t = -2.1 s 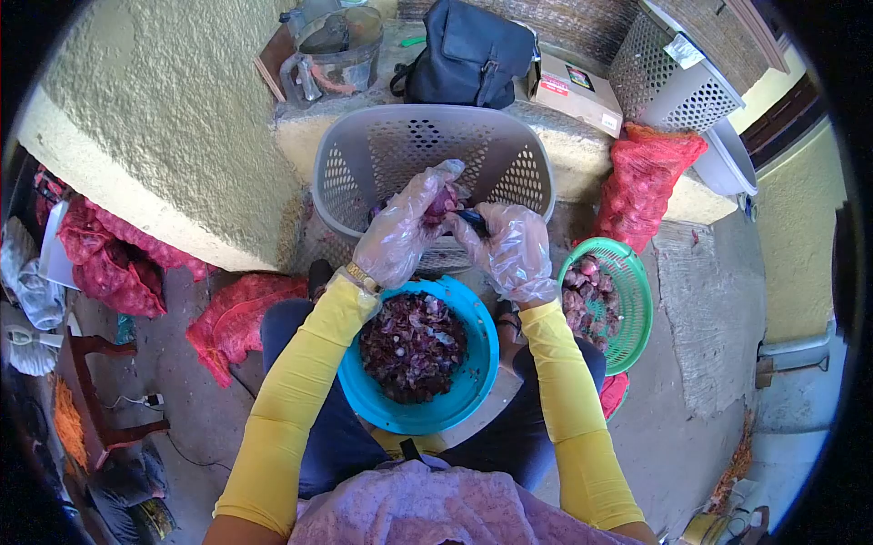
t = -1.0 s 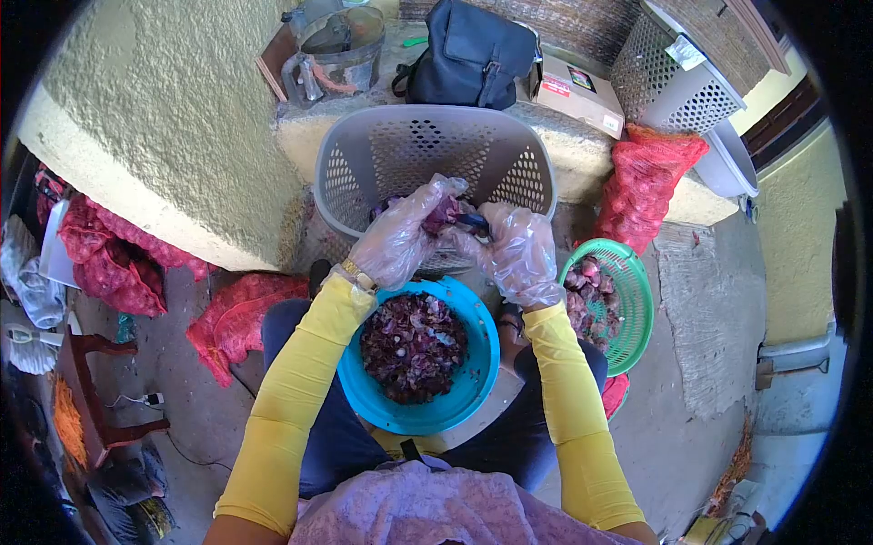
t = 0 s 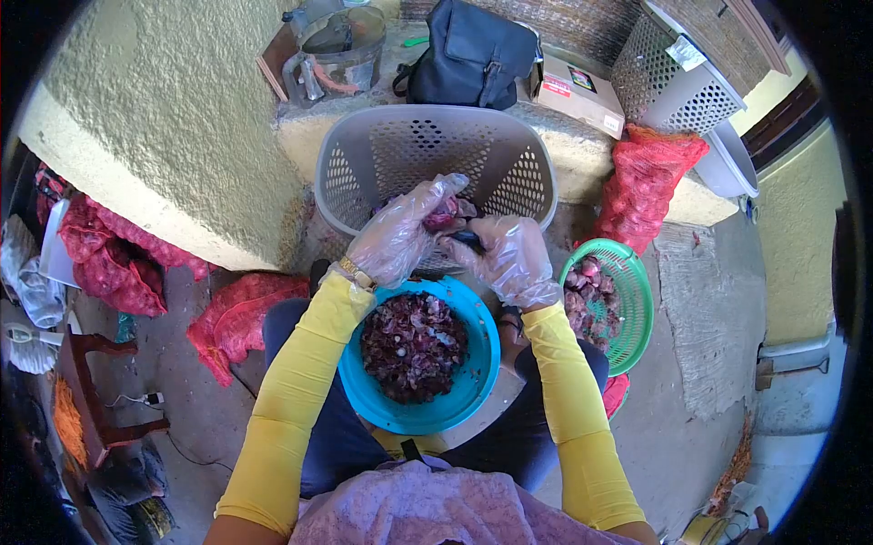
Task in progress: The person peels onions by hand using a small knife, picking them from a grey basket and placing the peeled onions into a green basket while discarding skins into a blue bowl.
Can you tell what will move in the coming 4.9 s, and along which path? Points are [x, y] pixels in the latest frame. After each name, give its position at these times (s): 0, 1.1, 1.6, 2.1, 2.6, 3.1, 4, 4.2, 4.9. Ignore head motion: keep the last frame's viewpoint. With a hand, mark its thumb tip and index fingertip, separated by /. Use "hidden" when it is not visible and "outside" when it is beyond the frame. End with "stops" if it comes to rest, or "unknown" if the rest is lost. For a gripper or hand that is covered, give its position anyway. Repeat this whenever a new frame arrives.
small dark-handled knife: [464, 237] [464, 247] [472, 224] [462, 215] [467, 213] [466, 217] [494, 211] [490, 216] [468, 249]
red onion: [441, 214] [443, 230] [438, 218] [437, 200] [439, 199] [440, 202] [446, 210] [449, 217] [430, 197]
left hand: [437, 184]/[466, 187] [449, 209]/[468, 208] [428, 183]/[459, 190] [417, 170]/[449, 165] [423, 173]/[451, 162] [423, 173]/[454, 172] [433, 173]/[471, 192] [440, 177]/[476, 196] [409, 161]/[448, 170]
right hand: [447, 250]/[473, 239] [451, 259]/[468, 240] [461, 234]/[475, 223] [467, 229]/[469, 192] [471, 224]/[472, 190] [467, 233]/[462, 198] [470, 223]/[471, 200] [465, 221]/[468, 202] [452, 262]/[457, 250]

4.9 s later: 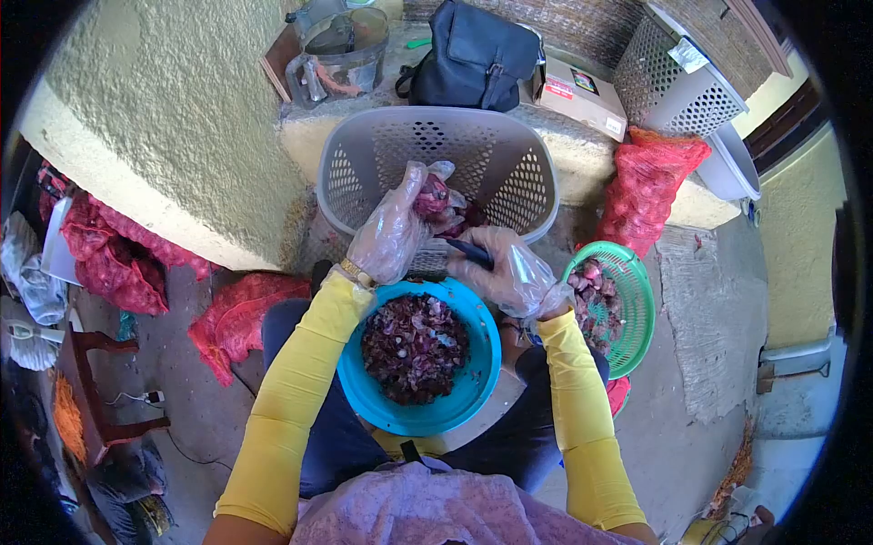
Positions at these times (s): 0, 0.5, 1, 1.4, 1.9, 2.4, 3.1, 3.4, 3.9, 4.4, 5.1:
small dark-handled knife: [469, 251] [468, 210] [474, 221] [473, 234] [485, 223] [476, 232] [456, 267] [461, 274] [474, 240] [479, 254] [455, 297]
red onion: [431, 199] [443, 206] [449, 208] [445, 224] [443, 223] [443, 230] [436, 226] [434, 223] [439, 233] [432, 231] [421, 220]
left hand: [411, 163]/[450, 172] [427, 171]/[467, 180] [438, 182]/[471, 183] [443, 193]/[465, 191] [438, 191]/[458, 194] [442, 198]/[462, 205] [436, 193]/[460, 202] [437, 190]/[459, 195] [440, 195]/[463, 214] [432, 188]/[461, 215] [408, 172]/[447, 197]
right hand: [453, 264]/[458, 252] [469, 221]/[468, 213] [455, 230]/[476, 222] [459, 242]/[475, 236] [458, 242]/[482, 230] [457, 245]/[476, 226] [436, 278]/[459, 261] [442, 301]/[464, 278] [451, 253]/[455, 228] [457, 278]/[455, 253] [446, 340]/[447, 321]

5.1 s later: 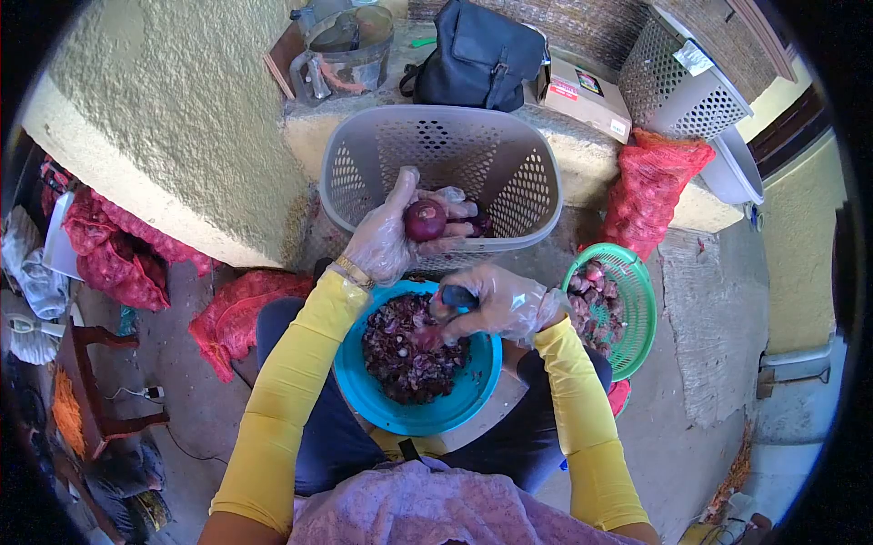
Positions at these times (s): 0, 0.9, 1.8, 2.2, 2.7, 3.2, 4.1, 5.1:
small dark-handled knife: [457, 297] [463, 248] [465, 261] [475, 252] [499, 207] [473, 239] [463, 246] [469, 233]
red onion: [424, 219] [414, 215] [420, 241] [417, 230] [413, 217] [431, 239] [435, 245] [437, 226]
left hand: [411, 170]/[450, 196] [399, 165]/[438, 184] [449, 255]/[449, 258] [439, 271]/[428, 286] [401, 168]/[436, 197] [435, 196]/[454, 216] [444, 211]/[457, 225] [434, 192]/[459, 199]
right hand: [447, 340]/[449, 320] [475, 267]/[461, 266] [479, 276]/[470, 272] [490, 265]/[485, 259] [497, 225]/[485, 213] [451, 267]/[479, 239] [439, 272]/[463, 239] [450, 255]/[480, 234]

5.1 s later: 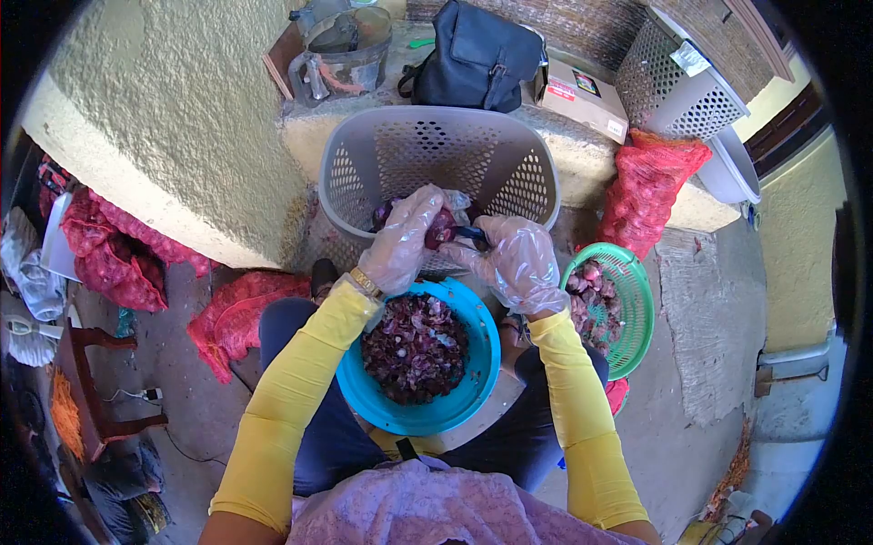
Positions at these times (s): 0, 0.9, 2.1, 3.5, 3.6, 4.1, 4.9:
small dark-handled knife: [468, 233] [467, 228] [452, 231] [452, 293] [450, 289] [540, 277] [618, 266]
red onion: [436, 226] [438, 212] [422, 207] [409, 205] [405, 209] hidden hidden
left hand: [434, 192]/[459, 199] [416, 181]/[449, 177] [385, 179]/[425, 175] [393, 175]/[407, 181] [397, 182]/[404, 185] [398, 180]/[407, 186] [415, 181]/[430, 178]
right hand: [450, 255]/[479, 233] [452, 238]/[467, 236] [430, 231]/[419, 239] [440, 312]/[441, 292] [441, 310]/[440, 289] [467, 304]/[475, 290] [602, 270]/[608, 268]

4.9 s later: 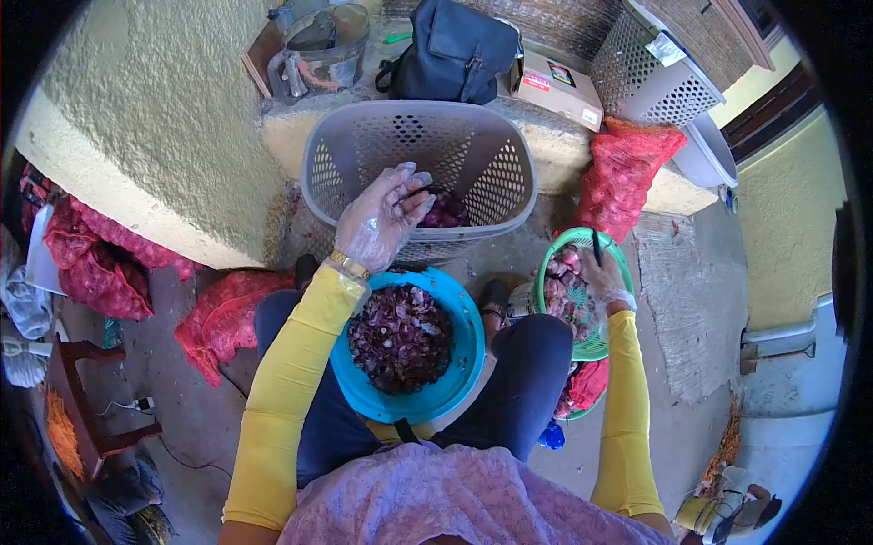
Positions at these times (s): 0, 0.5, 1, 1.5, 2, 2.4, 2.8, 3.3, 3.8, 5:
small dark-handled knife: [596, 249] [597, 252] [584, 252] [585, 220] [489, 197] [475, 205] [467, 211] [463, 216] [476, 204] [459, 240]
red onion with pale skin: hidden hidden [570, 255] [565, 225] [462, 208] [432, 213] [424, 225] [419, 229] [428, 222] [386, 193]
left hand: [398, 174]/[412, 171] [394, 175]/[408, 171] [393, 177]/[412, 173] [397, 173]/[412, 174] [440, 204]/[461, 194] [438, 223]/[445, 188] [441, 245]/[449, 209] [435, 250]/[448, 218] [449, 242]/[446, 209] [400, 220]/[401, 167]
right hand: [581, 253]/[587, 252] [574, 257]/[588, 251] [560, 258]/[589, 245] [559, 226]/[565, 218] [441, 224]/[469, 183] [440, 219]/[443, 196] [445, 223]/[441, 220] [438, 232]/[431, 220] [451, 209]/[445, 207] [448, 258]/[447, 246]

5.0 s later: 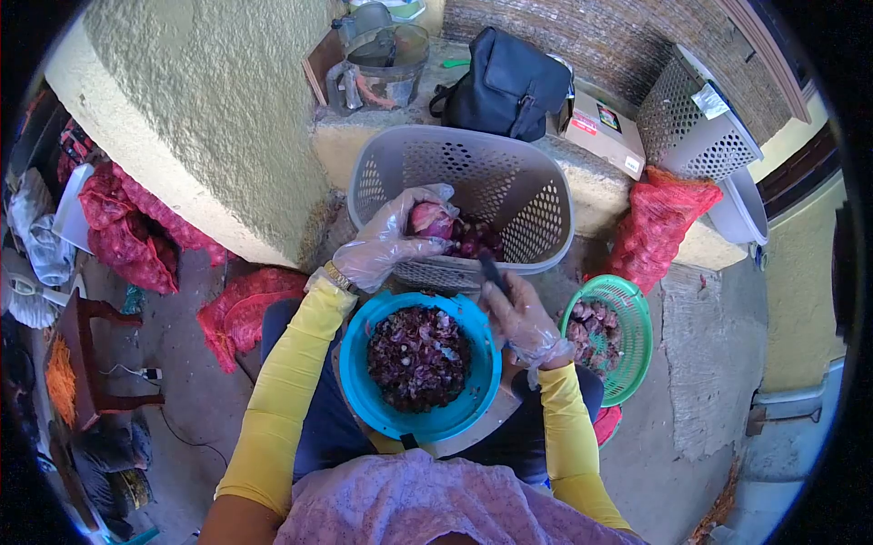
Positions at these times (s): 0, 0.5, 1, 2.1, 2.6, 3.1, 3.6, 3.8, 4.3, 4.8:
small dark-handled knife: [492, 275] [500, 257] [494, 257] [494, 258] [495, 261] [499, 262] [498, 260] [501, 261] [498, 264] [496, 267]
red onion with pale skin: [431, 222] [463, 258] [468, 271] [468, 267] [471, 264] [475, 268] [477, 256] [477, 256] [470, 265] [467, 266]
left hand: [441, 250]/[448, 199] [473, 277]/[484, 243] [468, 260]/[484, 239] [460, 268]/[479, 246] [460, 278]/[483, 241] [458, 283]/[484, 250] [464, 262]/[479, 237] [454, 254]/[463, 235] [426, 297]/[431, 289] [453, 269]/[469, 249]
right hand: [480, 292]/[480, 279] [474, 261]/[476, 252] [479, 258]/[470, 253] [476, 266]/[470, 252] [473, 271]/[473, 248] [477, 262]/[473, 254] [466, 269]/[473, 245] [462, 270]/[476, 239] [470, 278]/[474, 253] [458, 282]/[472, 250]

